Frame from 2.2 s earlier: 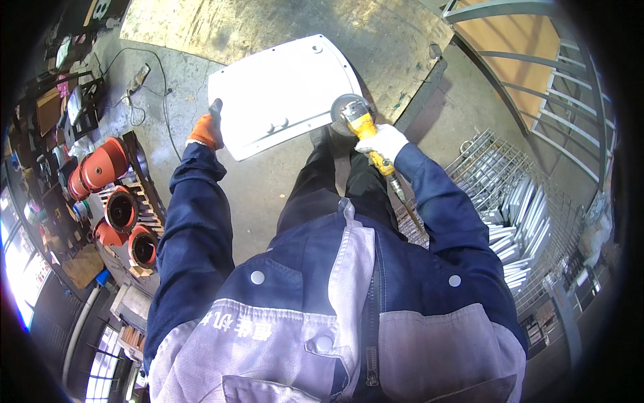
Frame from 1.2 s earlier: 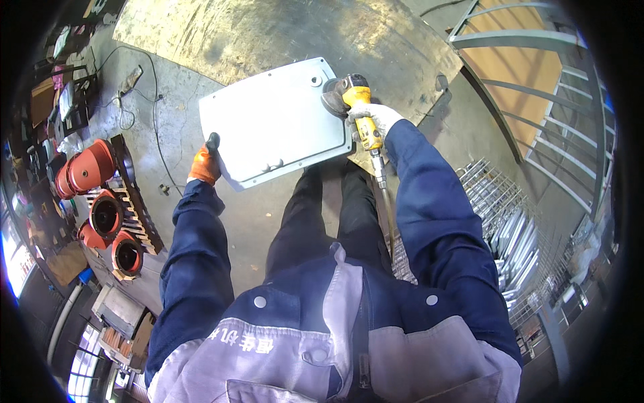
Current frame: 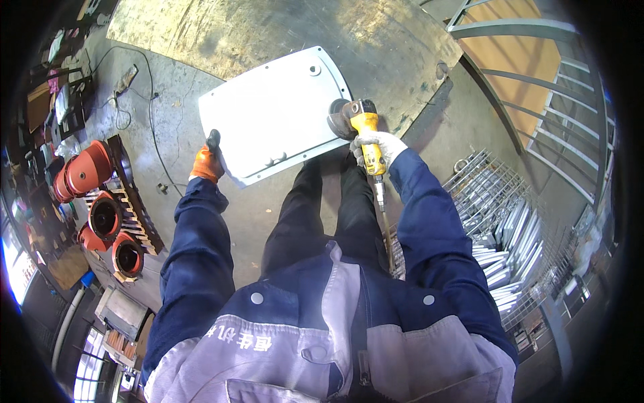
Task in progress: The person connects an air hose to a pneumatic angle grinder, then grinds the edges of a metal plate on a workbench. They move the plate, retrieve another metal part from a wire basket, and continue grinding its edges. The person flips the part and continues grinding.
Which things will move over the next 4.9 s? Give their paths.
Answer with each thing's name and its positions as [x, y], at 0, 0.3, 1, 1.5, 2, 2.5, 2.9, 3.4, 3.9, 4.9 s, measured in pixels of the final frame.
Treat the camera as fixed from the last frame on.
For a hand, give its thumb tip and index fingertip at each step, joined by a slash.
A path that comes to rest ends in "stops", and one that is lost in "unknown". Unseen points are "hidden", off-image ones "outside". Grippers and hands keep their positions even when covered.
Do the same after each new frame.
light grey metal cover plate: [274, 114] [275, 114] [317, 123] [347, 105] [350, 103] [349, 97] stops
yellow pneumatic angle grinder: [366, 129] [370, 150] [434, 172] [458, 170] [435, 154] [418, 103] [415, 110] [407, 145] [402, 181] [372, 198]
air hose with metal coupling: [384, 220] [384, 238] [412, 262] [435, 256] [409, 235] [386, 184] [381, 192] [378, 226] [368, 255] [316, 255]
left hand: [213, 132]/[228, 130] [211, 132]/[226, 132] [270, 166]/[286, 160] [357, 180]/[361, 176] [340, 52]/[333, 27] [390, 145]/[396, 151] [398, 143]/[401, 148] [394, 171]/[393, 175] [388, 199]/[390, 203] [360, 208]/[357, 214]
right hand: [359, 140]/[357, 141] [364, 160]/[358, 163] [429, 182]/[420, 180] [453, 180]/[446, 177] [425, 160]/[419, 160] [408, 102]/[403, 104] [403, 111]/[399, 112] [396, 148]/[393, 151] [391, 181]/[386, 183] [362, 195]/[357, 195]

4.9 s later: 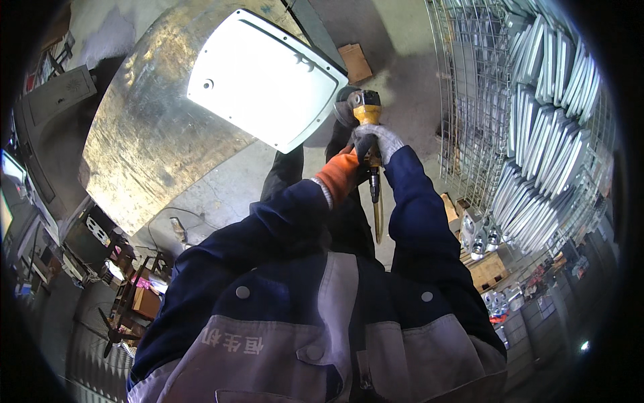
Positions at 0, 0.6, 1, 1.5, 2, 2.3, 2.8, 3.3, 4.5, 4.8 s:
light grey metal cover plate: [267, 81] [267, 81] [266, 82] [263, 81] [250, 62] [261, 45] [260, 55] [250, 77] stops
yellow pneumatic angle grinder: [367, 119] [377, 132] [411, 151] [414, 155] [414, 154] [398, 130] [392, 122] [356, 66] [314, 2] [320, 9]
air hose with metal coupling: [376, 212] [376, 221] [384, 230] [382, 233] [388, 233] [381, 220] [377, 214] [368, 176] [397, 68] [402, 76]
left hand: [362, 142]/[372, 144] [309, 109]/[291, 81] [219, 55]/[199, 37] [335, 83]/[331, 59] [342, 55]/[337, 38] [251, 17]/[219, 0] [215, 41]/[197, 18] [281, 102]/[285, 94] [342, 17]/[360, 33] [348, 27]/[363, 36]
right hand: [357, 126]/[356, 130] [365, 143]/[363, 142] [401, 160]/[396, 154] [403, 165]/[395, 158] [402, 166]/[396, 159] [387, 145]/[382, 141] [380, 134]/[375, 130] [343, 79]/[341, 84] [315, 12]/[320, 19] [321, 19]/[324, 26]

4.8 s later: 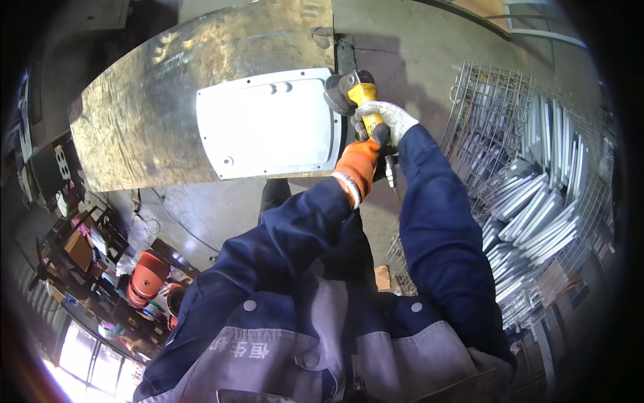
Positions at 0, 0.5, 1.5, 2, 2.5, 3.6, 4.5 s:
yellow pneumatic angle grinder: [364, 99] [368, 134] [348, 111] [343, 151] [335, 186] [240, 193] [301, 191]
air hose with metal coupling: [395, 195] [381, 232] [363, 215] [327, 246] [309, 267] hidden [320, 292]
left hand: [377, 130]/[384, 141] [379, 167]/[381, 181] [356, 150]/[364, 162] [339, 184]/[342, 200] [329, 219]/[327, 226] [274, 227]/[277, 219] [312, 230]/[323, 231]
right hand: [359, 111]/[358, 116] [362, 145]/[357, 148] [338, 121]/[338, 126] [332, 159]/[328, 161] [323, 192]/[318, 193] [241, 211]/[252, 198] [296, 203]/[309, 195]

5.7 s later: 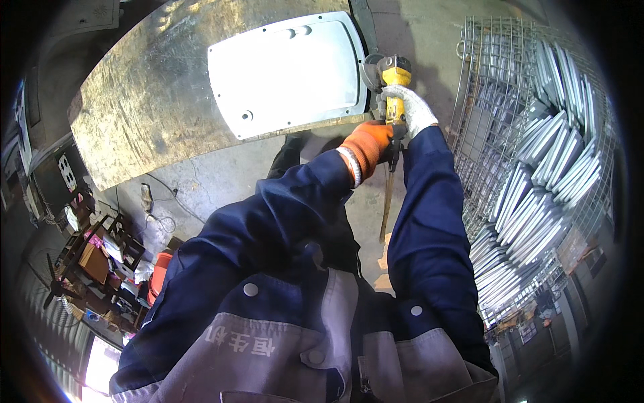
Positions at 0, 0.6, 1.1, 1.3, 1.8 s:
light grey metal cover plate: [287, 75] [287, 75] [287, 75] [289, 69] [312, 72]
yellow pneumatic angle grinder: [395, 83] [382, 138] [385, 173] [397, 178] [401, 190]
air hose with metal coupling: [389, 186] [373, 229] [370, 255] [365, 257] [362, 265]
left hand: [402, 124]/[400, 130] [384, 180]/[383, 181] [267, 134]/[255, 134] [248, 106]/[224, 113] [267, 138]/[285, 148]
right hand: [386, 89]/[383, 92] [370, 146]/[368, 149] [373, 183]/[371, 181] [385, 188]/[381, 185] [387, 197]/[384, 193]

